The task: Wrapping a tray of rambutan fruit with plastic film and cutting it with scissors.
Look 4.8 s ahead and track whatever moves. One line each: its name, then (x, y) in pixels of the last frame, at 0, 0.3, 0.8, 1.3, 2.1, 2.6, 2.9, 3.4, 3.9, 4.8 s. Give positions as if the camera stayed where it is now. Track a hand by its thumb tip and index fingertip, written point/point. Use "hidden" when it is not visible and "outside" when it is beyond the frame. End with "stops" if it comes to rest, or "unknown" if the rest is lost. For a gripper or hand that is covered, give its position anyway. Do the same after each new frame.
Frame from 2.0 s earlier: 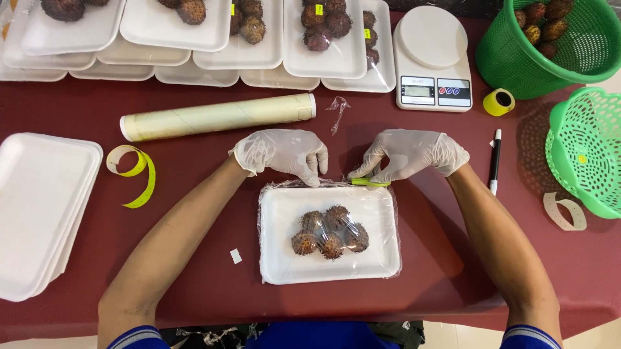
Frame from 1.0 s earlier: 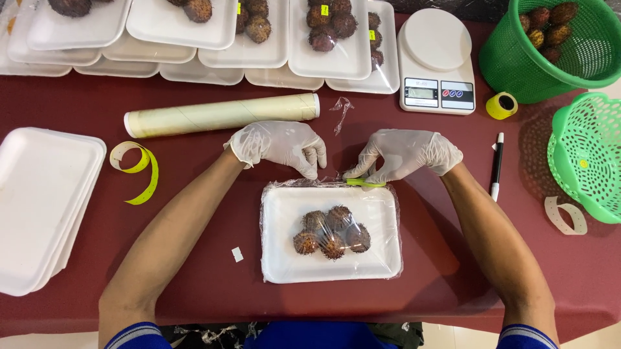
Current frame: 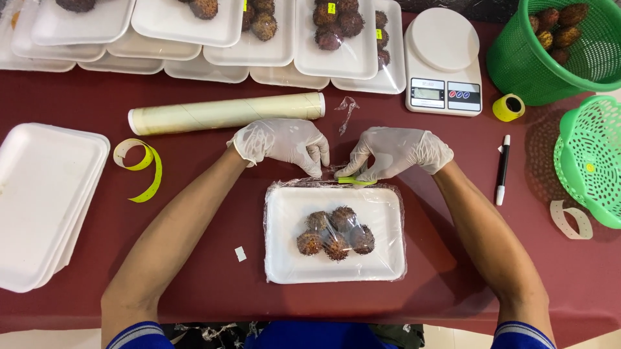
green-handled scissors: (344, 180) (343, 179) (333, 180) (332, 181) (323, 181) (323, 180) (323, 180) (323, 180) (317, 179) (311, 179)
left hand: (319, 177)/(325, 166) (319, 178)/(325, 166) (319, 176)/(324, 165) (319, 174)/(322, 161) (296, 176)/(289, 163) (272, 185)/(279, 178) (269, 179)/(279, 182) (274, 184)/(275, 186) (276, 182)/(277, 179) (274, 181)/(277, 178)
right hand: (353, 187)/(340, 185) (351, 186)/(340, 182) (345, 186)/(334, 181) (346, 187)/(337, 182) (334, 189)/(324, 183) (331, 187)/(322, 181) (332, 186)/(322, 181) (332, 186)/(322, 181) (327, 187)/(312, 180) (320, 187)/(307, 184)

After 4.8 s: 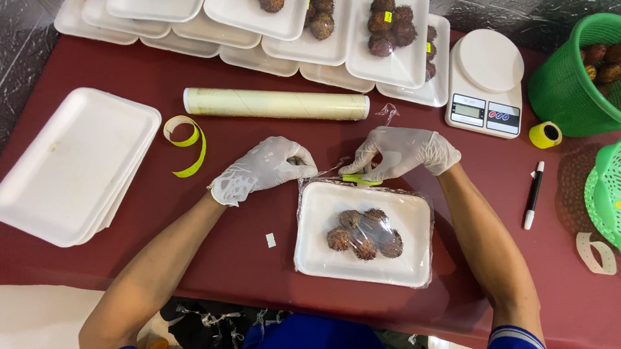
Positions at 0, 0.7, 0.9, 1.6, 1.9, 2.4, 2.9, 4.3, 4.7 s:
green-handled scissors: (350, 177) (339, 176) (335, 173) (324, 173) (332, 170) (316, 175) (388, 137) (499, 214) (499, 214)
long thin strip of plastic film: (334, 167) (327, 164) (326, 162) (320, 156) (318, 154) (326, 154) (335, 154) (417, 166) (417, 166)
left hand: (313, 175)/(315, 172) (315, 173)/(315, 170) (316, 174)/(316, 170) (315, 172)/(311, 169) (309, 162)/(308, 163) (308, 167)/(306, 165) (286, 157)/(288, 152) (328, 159)/(342, 152) (323, 183)/(330, 184)
right hand: (359, 186)/(345, 182) (348, 183)/(335, 178) (342, 180)/(334, 173) (331, 184)/(323, 175) (337, 178)/(329, 170) (327, 183)/(316, 174) (397, 155)/(388, 135) (376, 335)/(373, 334) (410, 256)/(405, 265)

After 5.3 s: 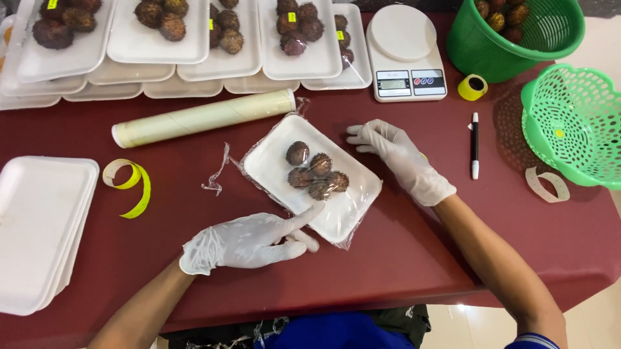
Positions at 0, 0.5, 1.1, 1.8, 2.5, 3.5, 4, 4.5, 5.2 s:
film-wrapped white tray of rambutan: (311, 178) (316, 178) (309, 177) (310, 184) (309, 189) (301, 201) (297, 202) stops
left hand: (300, 247)/(324, 203) (260, 153)/(255, 132) (246, 179)/(248, 179) (245, 207)/(248, 210) (355, 143)/(356, 138) (356, 152)/(357, 138) (356, 160)/(355, 146) (357, 163)/(358, 152) (352, 140)/(349, 133)
right hand: (358, 125)/(358, 140) (377, 188)/(381, 175) (368, 164)/(375, 151) (362, 172)/(370, 147) (367, 169)/(371, 148) (361, 188)/(363, 154) (362, 177)/(361, 157) (358, 190)/(358, 167) (371, 203)/(360, 170)

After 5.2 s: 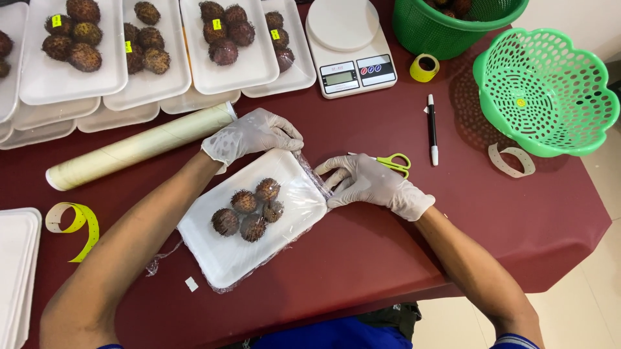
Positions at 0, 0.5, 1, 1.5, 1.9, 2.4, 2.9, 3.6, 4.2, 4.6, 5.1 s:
green-handled scissors: (388, 163) (377, 161) (384, 167) (380, 160) (386, 164) (369, 237) (350, 228) (348, 221) (341, 211) (335, 208) (336, 206)
left hand: (301, 146)/(299, 137) (307, 150)/(306, 140) (328, 200)/(332, 189) (335, 204)/(332, 198) (344, 206)/(338, 195) (339, 197)/(339, 187) (337, 204)/(336, 193) (339, 201)/(339, 191) (339, 201)/(339, 190) (343, 198)/(345, 187) (319, 168)/(315, 161)
right hand: (326, 209)/(314, 175) (362, 167)/(356, 151) (398, 182)/(388, 165) (391, 167)/(383, 153) (400, 174)/(393, 153) (370, 252)/(364, 229) (348, 241)/(351, 224) (350, 232)/(351, 211) (342, 223)/(343, 203) (336, 221)/(338, 199) (338, 218)/(340, 196)

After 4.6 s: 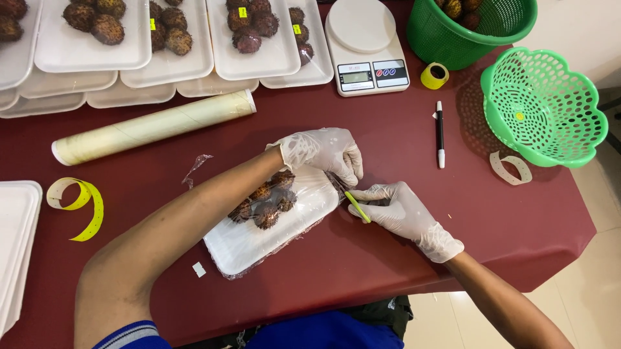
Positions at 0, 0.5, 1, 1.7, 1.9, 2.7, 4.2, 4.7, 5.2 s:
green-handled scissors: (351, 200) (352, 198) (348, 195) (340, 192) (340, 195) (334, 185) (319, 173) (312, 168) (309, 161)
left hand: (357, 192)/(357, 182) (335, 161)/(329, 155) (327, 168)/(339, 160) (329, 163)/(341, 153) (328, 163)/(341, 154) (329, 145)/(336, 140) (313, 145)/(328, 133) stops
right hand: (348, 214)/(349, 193) (349, 212)/(351, 191) (346, 207)/(348, 187) (338, 204)/(342, 182) (337, 207)/(341, 184) (331, 197)/(336, 176) (324, 186)/(329, 165) (317, 179)/(320, 160) (315, 172)/(319, 154)

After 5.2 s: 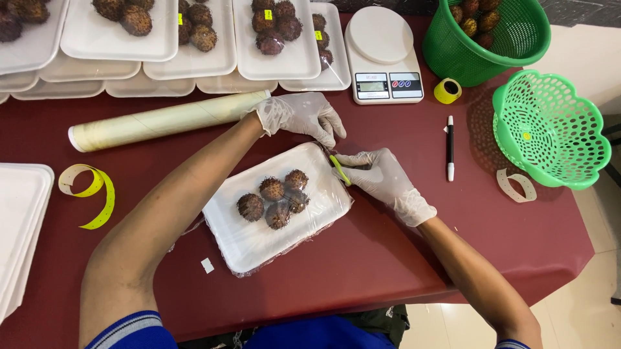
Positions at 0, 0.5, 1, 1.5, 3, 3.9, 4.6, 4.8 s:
green-handled scissors: (336, 164) (372, 161) (412, 164) stops
left hand: (331, 147)/(344, 136) (311, 117)/(315, 116) (308, 138)/(305, 137) (302, 139)/(302, 141) (303, 140)/(319, 131) (299, 138)/(315, 133) (288, 133)/(303, 125) (287, 132)/(300, 125)
right hand: (330, 175)/(334, 158) (377, 173)/(377, 156) (339, 145)/(340, 140) (315, 148)/(317, 139) (311, 144)/(306, 139) (317, 148)/(314, 153) (314, 142)/(307, 141) (310, 153)/(304, 145)

